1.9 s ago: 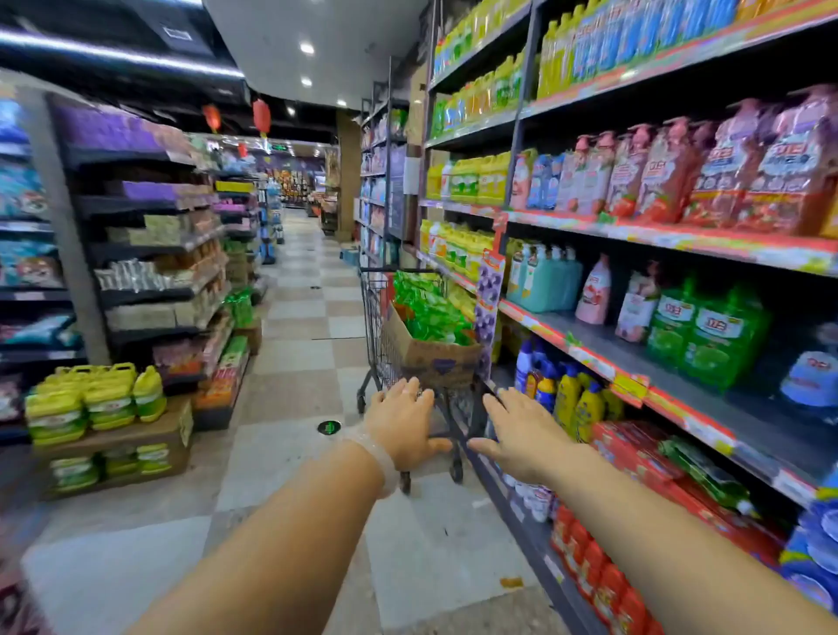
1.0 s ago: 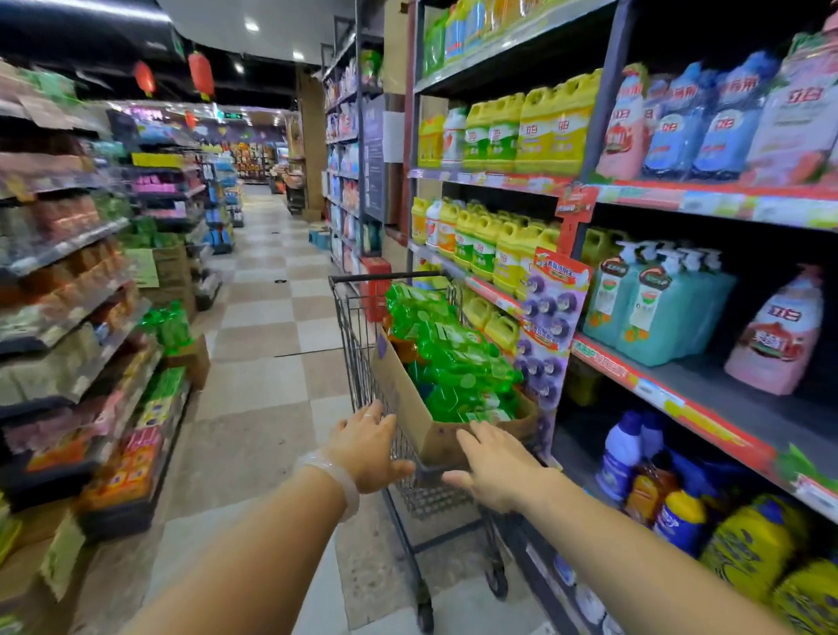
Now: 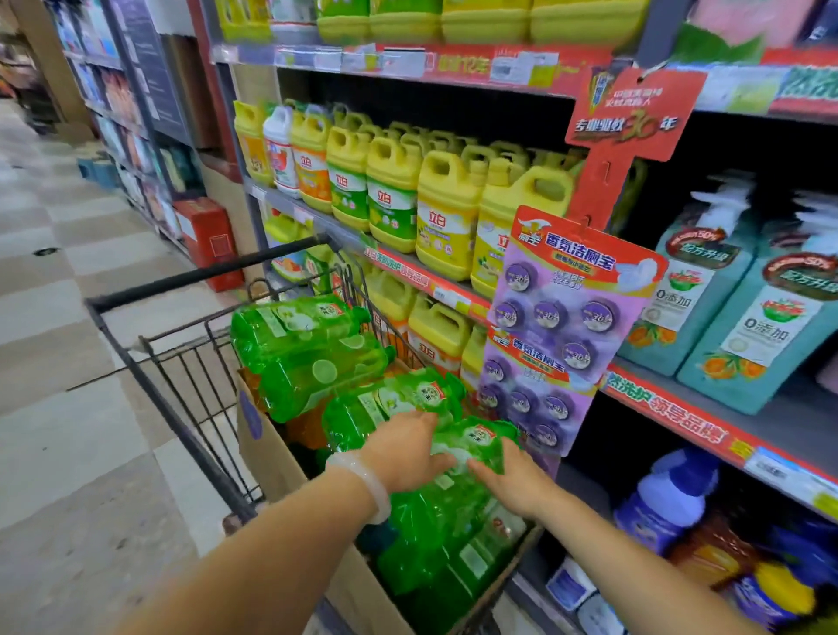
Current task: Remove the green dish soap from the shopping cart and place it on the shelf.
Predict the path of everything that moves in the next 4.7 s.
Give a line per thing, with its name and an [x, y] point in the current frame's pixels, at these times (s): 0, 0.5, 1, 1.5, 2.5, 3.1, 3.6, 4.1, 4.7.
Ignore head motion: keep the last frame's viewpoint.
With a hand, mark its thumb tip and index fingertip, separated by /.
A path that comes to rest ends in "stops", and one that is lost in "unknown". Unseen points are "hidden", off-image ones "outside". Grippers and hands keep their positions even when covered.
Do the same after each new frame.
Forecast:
green dish soap pump bottle: [448, 484] [450, 482] [468, 477] [464, 486] [468, 484] [542, 512] outside hidden hidden
left hand: [454, 454]/[432, 412] [461, 476]/[448, 443] [465, 480]/[460, 428] [475, 461]/[457, 430] [469, 475]/[462, 464] [536, 525]/[549, 501] outside unknown
right hand: [452, 458]/[492, 444] [449, 440]/[455, 472] [467, 457]/[473, 466] [462, 452]/[479, 473] [466, 462]/[483, 477] [533, 491]/[562, 491] outside unknown

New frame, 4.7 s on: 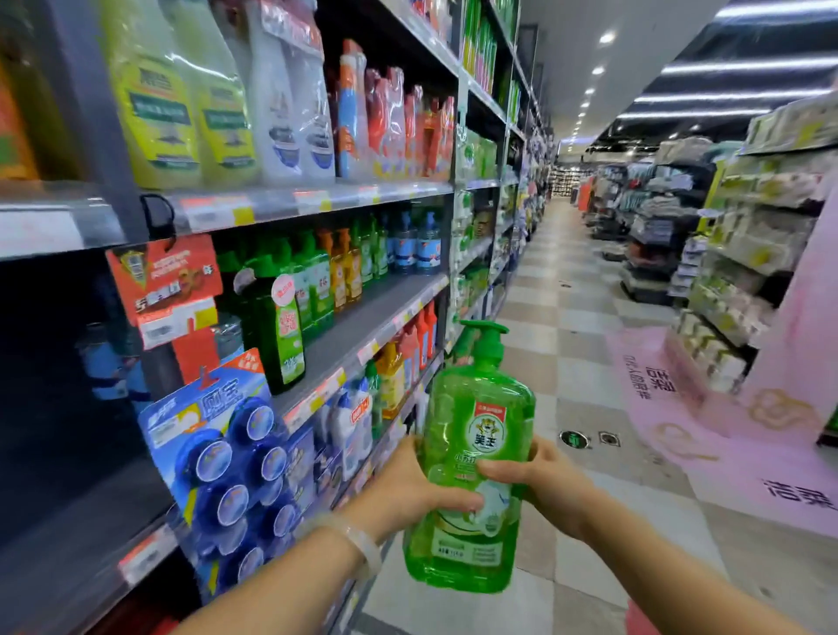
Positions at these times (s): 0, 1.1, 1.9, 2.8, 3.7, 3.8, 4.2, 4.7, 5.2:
green dish soap pump bottle: [471, 469] [422, 257] [394, 253] [393, 253] hidden hidden hidden hidden hidden
left hand: [482, 505]/[451, 447] [428, 271]/[413, 256] [409, 264]/[387, 252] [407, 273]/[388, 269] [488, 421]/[465, 417] [519, 463]/[499, 465] outside unknown
right hand: [480, 483]/[469, 449] [427, 263]/[421, 254] [403, 265]/[395, 257] [405, 264]/[402, 262] [469, 416]/[434, 409] [491, 448]/[456, 445] outside unknown

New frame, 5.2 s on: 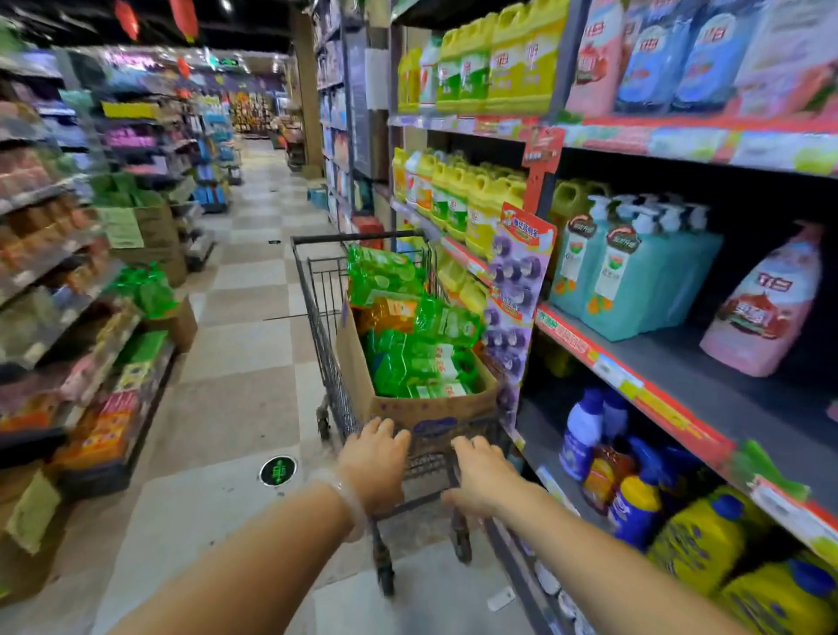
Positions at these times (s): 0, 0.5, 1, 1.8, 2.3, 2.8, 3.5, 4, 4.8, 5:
green dish soap pump bottle: [448, 322] [448, 322] [458, 317] [440, 314] [437, 348] [497, 590] hidden hidden hidden hidden
left hand: [403, 485]/[403, 440] [413, 332]/[409, 306] [448, 310]/[441, 301] [429, 291]/[435, 304] [378, 345]/[413, 341] [372, 550]/[459, 563] unknown
right hand: [439, 491]/[453, 441] [436, 343]/[453, 332] [449, 312]/[455, 320] [437, 297]/[429, 296] [391, 334]/[443, 346] [399, 540]/[521, 623] unknown

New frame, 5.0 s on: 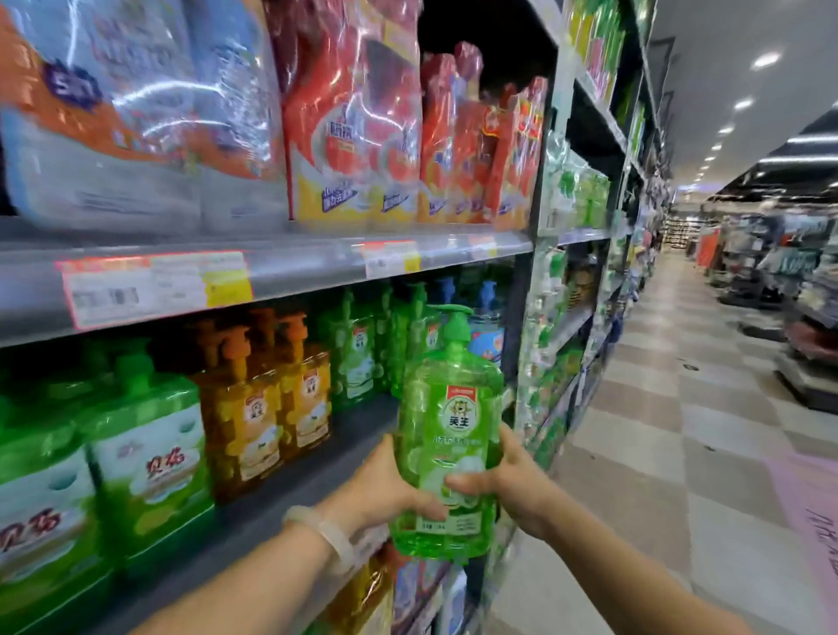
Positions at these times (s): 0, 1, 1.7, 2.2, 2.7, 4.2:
green dish soap pump bottle: [416, 338] [416, 338] [419, 343] [421, 341] [435, 335] hidden
green dish soap pump bottle: [448, 445] [385, 369] [378, 366] [377, 364] [387, 352] hidden
left hand: [445, 523]/[441, 456] [407, 407]/[365, 374] [400, 398]/[350, 369] [397, 399]/[341, 371] [394, 395]/[364, 378] unknown
right hand: [448, 496]/[459, 431] [398, 398]/[398, 373] [407, 388]/[438, 349] [413, 385]/[438, 348] [409, 400]/[399, 357] unknown

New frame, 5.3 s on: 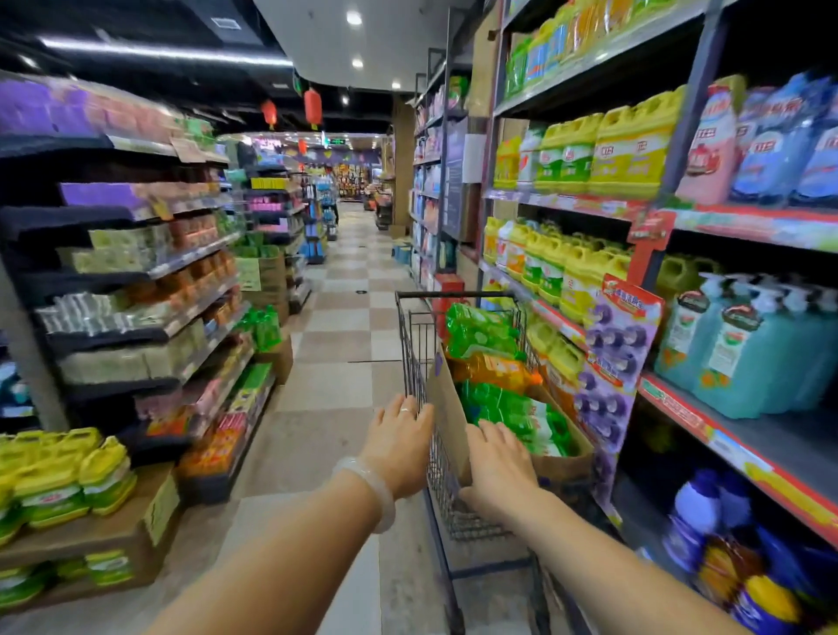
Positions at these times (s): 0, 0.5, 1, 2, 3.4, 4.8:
green dish soap pump bottle: [477, 319] [477, 319] [477, 319] [478, 309] [577, 528] hidden
left hand: [424, 465]/[429, 398] [437, 360]/[445, 328] [472, 321]/[477, 304] [466, 308]/[471, 318] [518, 563]/[625, 544] unknown
right hand: [463, 481]/[465, 418] [456, 374]/[466, 345] [481, 346]/[501, 340] [470, 305]/[503, 310] [513, 522]/[656, 573] unknown

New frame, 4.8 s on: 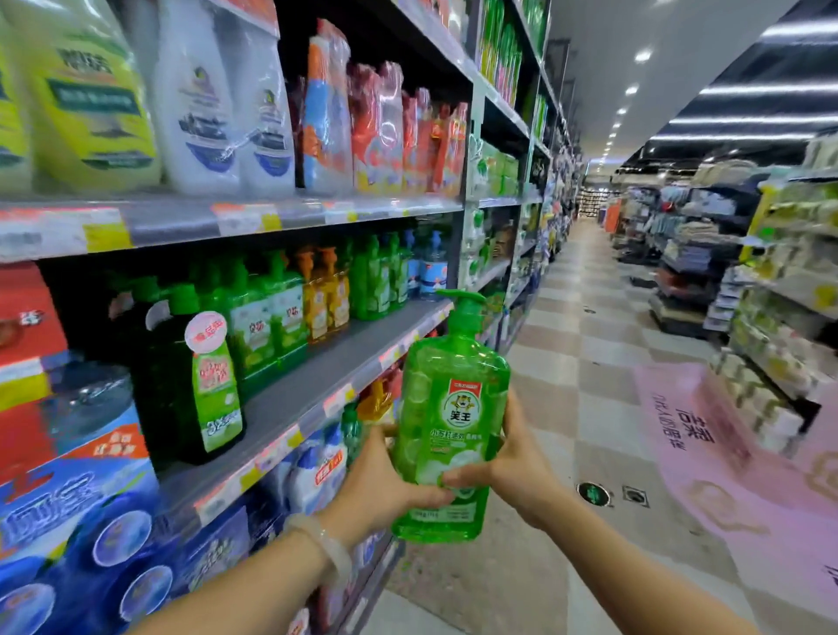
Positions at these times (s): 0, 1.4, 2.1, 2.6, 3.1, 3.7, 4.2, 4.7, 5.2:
green dish soap pump bottle: [449, 429] [427, 269] [424, 271] [424, 272] [424, 274] hidden hidden hidden hidden
left hand: [451, 497]/[403, 429] [432, 296]/[405, 287] [436, 292]/[410, 285] [436, 293]/[409, 285] [432, 307]/[407, 293] [381, 443]/[346, 421] outside unknown
right hand: [454, 490]/[472, 389] [431, 288]/[419, 266] [428, 301]/[416, 281] [428, 301]/[416, 282] [439, 311]/[431, 303] [391, 427]/[357, 413] outside unknown

